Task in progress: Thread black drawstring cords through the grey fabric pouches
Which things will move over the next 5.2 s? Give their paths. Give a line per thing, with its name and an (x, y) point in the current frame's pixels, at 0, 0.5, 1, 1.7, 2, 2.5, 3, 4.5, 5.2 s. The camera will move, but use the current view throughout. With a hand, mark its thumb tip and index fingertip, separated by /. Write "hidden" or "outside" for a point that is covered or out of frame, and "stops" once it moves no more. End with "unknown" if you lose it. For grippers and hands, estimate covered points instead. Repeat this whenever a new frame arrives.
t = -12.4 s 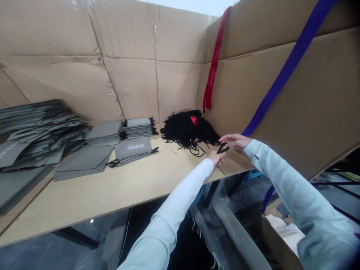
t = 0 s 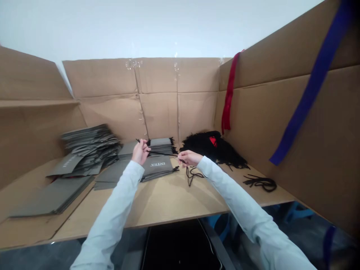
black drawstring cord: (179, 156) (177, 164) (173, 188) (173, 188) (172, 188) (171, 189) (169, 183) (152, 166) (162, 170)
black drawstring cord: (180, 157) (178, 164) (177, 190) (176, 190) (175, 190) (175, 191) (171, 187) (154, 166) (166, 170)
left hand: (142, 139)/(145, 142) (144, 151)/(148, 148) (168, 164)/(170, 167) (165, 160)/(167, 165) (166, 160)/(166, 166) (166, 163)/(167, 168) (152, 149)/(153, 157) (99, 154)/(99, 153) (114, 166)/(116, 166)
right hand: (178, 158)/(180, 159) (179, 165)/(180, 166) (166, 163)/(166, 161) (166, 162)/(164, 153) (164, 158)/(162, 156) (163, 159)/(162, 159) (158, 159)/(155, 161) (193, 174)/(195, 180) (198, 170)/(203, 173)

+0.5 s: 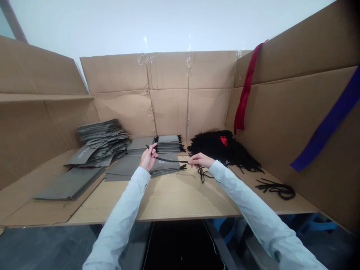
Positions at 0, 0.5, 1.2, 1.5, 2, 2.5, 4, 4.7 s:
black drawstring cord: (186, 162) (181, 186) (181, 187) (180, 186) (179, 187) (177, 181) (160, 162) (170, 167)
black drawstring cord: (187, 163) (184, 189) (184, 189) (183, 189) (182, 189) (179, 185) (162, 163) (173, 167)
left hand: (153, 147)/(157, 144) (177, 162)/(178, 165) (174, 158)/(175, 162) (175, 158)/(174, 164) (174, 160)/(176, 166) (161, 145)/(162, 153) (110, 147)/(110, 147) (123, 160)/(125, 160)
right hand: (188, 163)/(188, 165) (175, 160)/(174, 159) (174, 160)/(173, 150) (173, 155)/(171, 154) (172, 156)/(171, 157) (167, 156)/(164, 158) (202, 174)/(203, 180) (207, 170)/(211, 174)

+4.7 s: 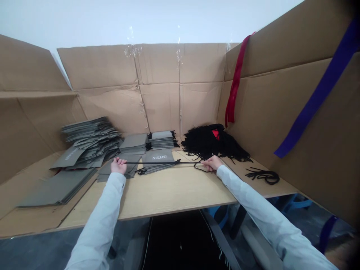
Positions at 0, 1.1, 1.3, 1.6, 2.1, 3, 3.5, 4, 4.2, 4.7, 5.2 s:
black drawstring cord: (164, 163) (165, 169) (167, 168) (171, 169) (171, 168) (166, 164) (167, 172) (154, 148) (154, 151) (150, 156) (174, 168)
black drawstring cord: (168, 163) (201, 166) (201, 166) (198, 163) (181, 168) (166, 167) (170, 175) (156, 150) (156, 153) (152, 157) (174, 169)
black drawstring cord: (202, 168) (268, 149) (265, 168) stops
left hand: (115, 159)/(118, 159) (118, 159)/(124, 155) (119, 158)/(126, 153) (128, 154)/(134, 151) (170, 156)/(174, 156) (143, 138)/(148, 137) (147, 133)/(151, 140) (93, 128)/(101, 135) (87, 132)/(96, 135) (91, 139)/(100, 140) (128, 154)/(135, 154)
right hand: (200, 162)/(205, 166) (303, 126)/(298, 122) (259, 139)/(263, 136) (200, 157)/(203, 157) (177, 159)/(176, 159) (179, 173)/(178, 173) (162, 165)/(163, 153) (188, 157)/(189, 162) (191, 160)/(191, 165) (195, 167)/(199, 172) (213, 172)/(222, 175)

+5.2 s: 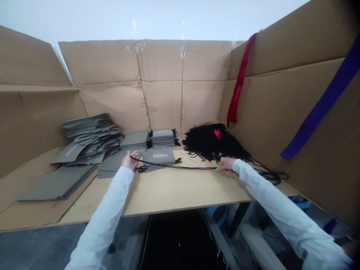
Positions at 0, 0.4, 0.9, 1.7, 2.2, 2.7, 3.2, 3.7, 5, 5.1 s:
black drawstring cord: (174, 167) (176, 176) (175, 171) (171, 175) (158, 177) (162, 161) (189, 172) stops
black drawstring cord: (175, 168) (175, 177) (138, 182) stops
grey INTEX fabric pouch: (114, 163) (114, 163) (114, 163) (117, 161) (122, 143) (182, 157) (173, 174) (171, 177) stops
thin threading needle: hidden (198, 166) (198, 166) (198, 166) (198, 166) (193, 159) (187, 153) (185, 143) (178, 155) (178, 155)
left hand: (129, 152)/(136, 152) (131, 169)/(132, 169) (129, 175)/(130, 175) (124, 176)/(127, 172) (130, 158)/(132, 157) (171, 145)/(170, 143) (178, 156)/(177, 156) (172, 157)/(172, 157) (167, 153)/(166, 152) (168, 154)/(166, 151)
right hand: (214, 172)/(223, 175) (219, 172)/(222, 178) (219, 170)/(218, 168) (124, 175)/(127, 171) (149, 137)/(147, 138) (191, 141)/(189, 142) (186, 154)/(188, 153) (194, 151)/(192, 150) (189, 158)/(185, 159) (190, 158)/(185, 159)

